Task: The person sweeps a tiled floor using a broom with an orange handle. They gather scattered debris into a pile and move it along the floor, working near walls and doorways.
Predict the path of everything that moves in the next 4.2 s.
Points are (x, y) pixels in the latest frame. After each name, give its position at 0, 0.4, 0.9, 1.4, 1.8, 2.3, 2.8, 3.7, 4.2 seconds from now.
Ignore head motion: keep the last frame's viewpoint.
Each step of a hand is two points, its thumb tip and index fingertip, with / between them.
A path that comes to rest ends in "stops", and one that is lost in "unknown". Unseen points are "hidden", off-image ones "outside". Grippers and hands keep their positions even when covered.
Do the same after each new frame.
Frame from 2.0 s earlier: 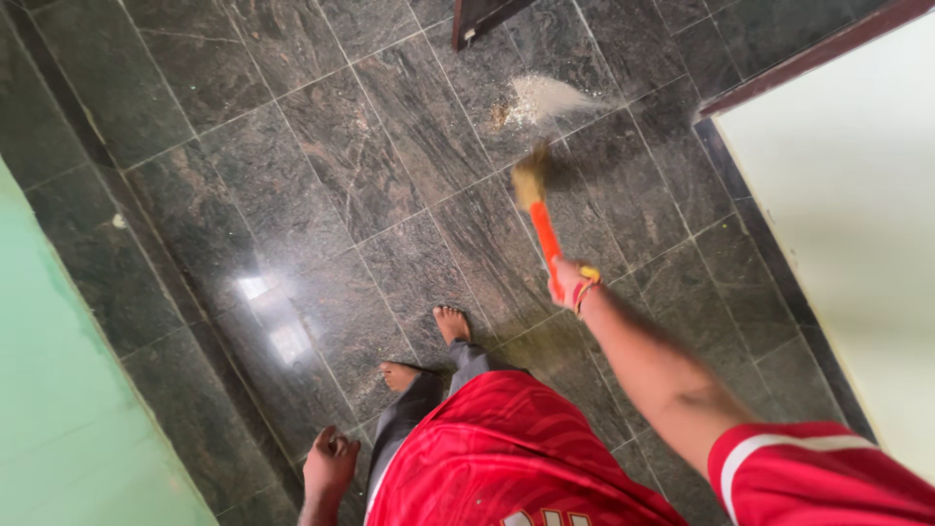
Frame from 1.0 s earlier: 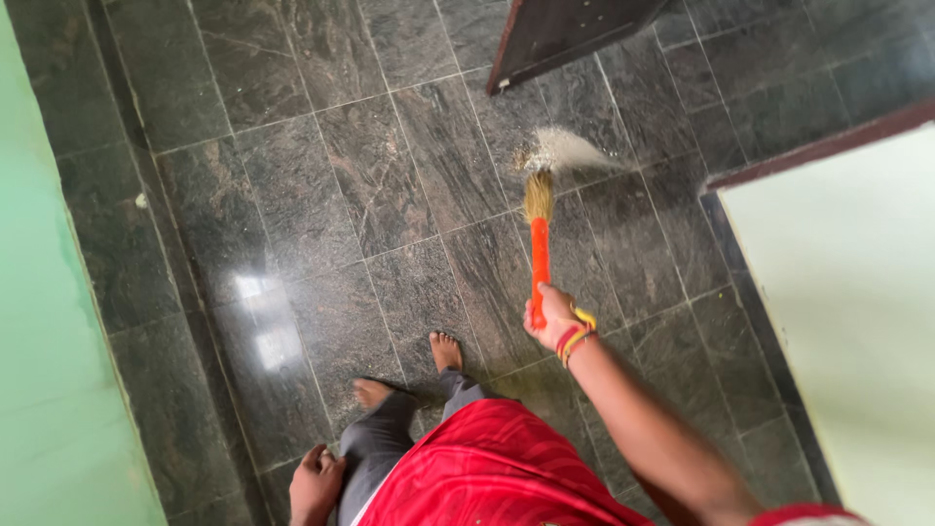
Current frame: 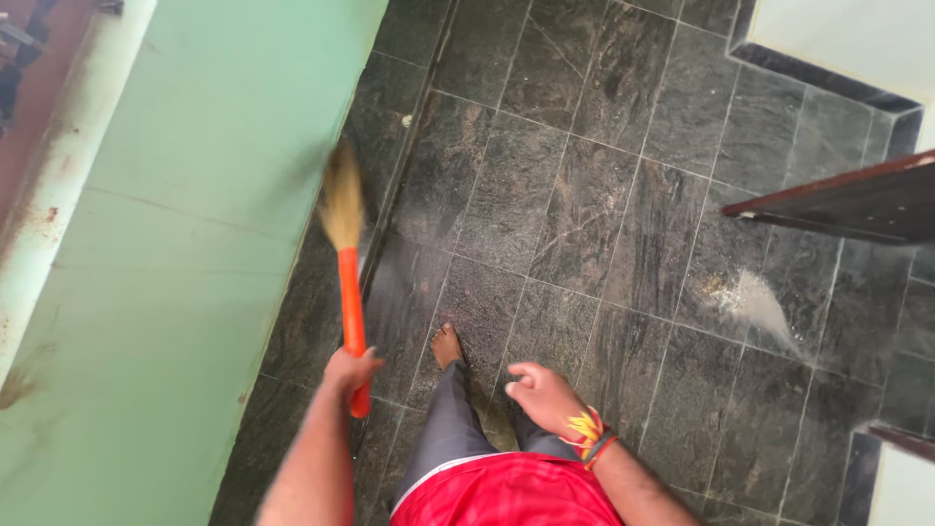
grass broom with orange handle: (348, 270) (342, 266) (331, 241) (403, 250) (396, 263) (409, 283) (419, 251) (449, 186) (381, 148)
left hand: (373, 354)/(354, 350) (333, 375)/(316, 367) (330, 349)/(308, 329) (373, 350)/(359, 323) (394, 346)/(377, 331) (396, 366)/(383, 346) (402, 322)/(392, 302) (389, 265)/(388, 239) (362, 234)/(347, 228)
right hand: (511, 388)/(512, 370) (516, 364)/(520, 349) (513, 349)/(517, 335) (562, 313)/(563, 304) (582, 345)/(581, 343) (582, 351)/(581, 348) (600, 372)/(601, 368) (627, 321)/(626, 321) (617, 284)/(617, 286)

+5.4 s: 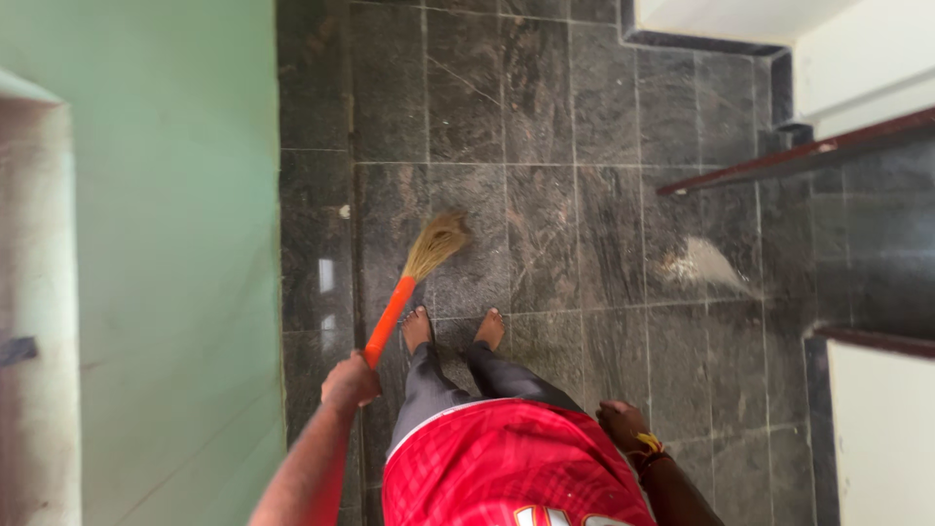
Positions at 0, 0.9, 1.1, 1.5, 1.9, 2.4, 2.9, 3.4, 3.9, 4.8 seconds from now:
grass broom with orange handle: (406, 285) (549, 266) (586, 258) (499, 263) (601, 308) (639, 255) (625, 258) (664, 309) (628, 322) (491, 198)
left hand: (372, 381)/(356, 362) (538, 344)/(523, 334) (541, 368)/(525, 338) (409, 365)/(399, 372) (425, 390)/(411, 383) (501, 359)/(489, 339) (477, 362)/(464, 353) (499, 362)/(485, 348) (492, 360)/(474, 342) (505, 285)/(505, 296)
right hand: (595, 400)/(590, 398) (593, 364)/(583, 372) (545, 317)/(539, 323) (515, 332)/(520, 328) (578, 366)/(579, 369) (603, 352)/(624, 330) (602, 321)/(611, 295) (655, 418)/(655, 385) (637, 403)/(636, 376) (529, 305)/(523, 264)

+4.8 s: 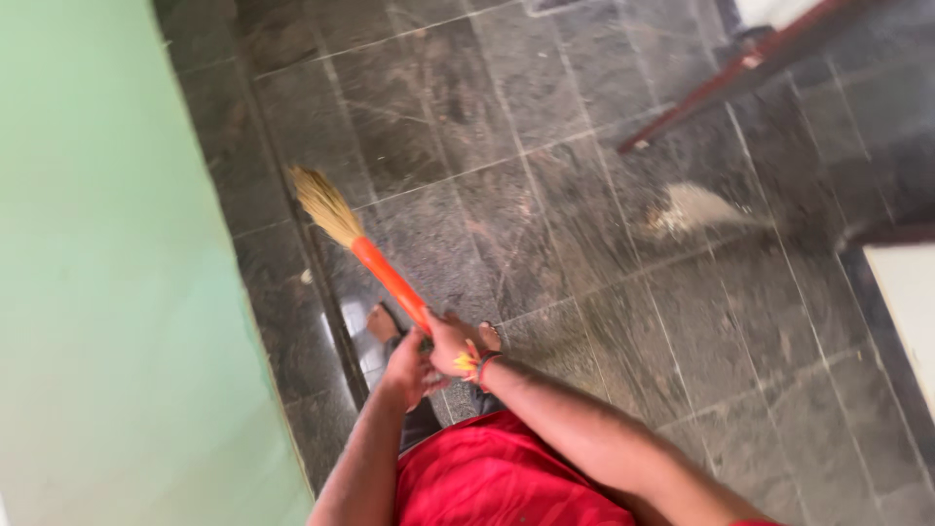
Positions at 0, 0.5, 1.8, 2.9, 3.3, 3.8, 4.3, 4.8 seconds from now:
grass broom with orange handle: (371, 257) (249, 317) (299, 216) (283, 235) (225, 264) (264, 271) (270, 198) (339, 186)
left hand: (419, 334)/(429, 341) (289, 382)/(274, 379) (290, 305)/(283, 285) (274, 326)/(266, 306) (247, 340)/(232, 332) (293, 353)/(275, 340) (242, 294)/(235, 276) (321, 252)/(312, 251)
right hand: (441, 350)/(427, 310) (339, 350)/(339, 336) (466, 254)/(471, 249) (473, 269)/(476, 263) (467, 273)/(472, 270) (459, 286)/(465, 283) (474, 291)/(477, 287) (498, 302)/(499, 302)

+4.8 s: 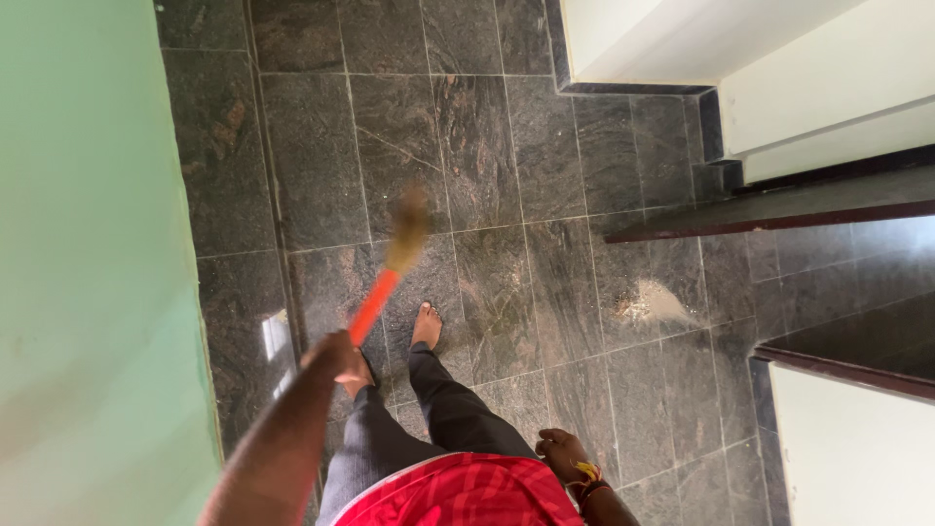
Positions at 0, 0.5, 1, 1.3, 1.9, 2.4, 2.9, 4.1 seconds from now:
grass broom with orange handle: (387, 279) (371, 280) (371, 339) (302, 351) (393, 349) (540, 394) (378, 306) (314, 288)
left hand: (360, 355)/(343, 347) (321, 396)/(298, 397) (325, 436)/(309, 431) (318, 442)/(300, 451) (378, 483)/(357, 482) (510, 465)/(487, 466) (378, 392)/(352, 397) (297, 401)/(282, 406)
right hand: (538, 438)/(533, 430) (527, 418)/(523, 408) (520, 428)/(518, 415) (542, 478)/(541, 464) (537, 451)/(533, 434) (620, 508)/(612, 496) (606, 477)/(600, 466) (529, 366)/(526, 356)

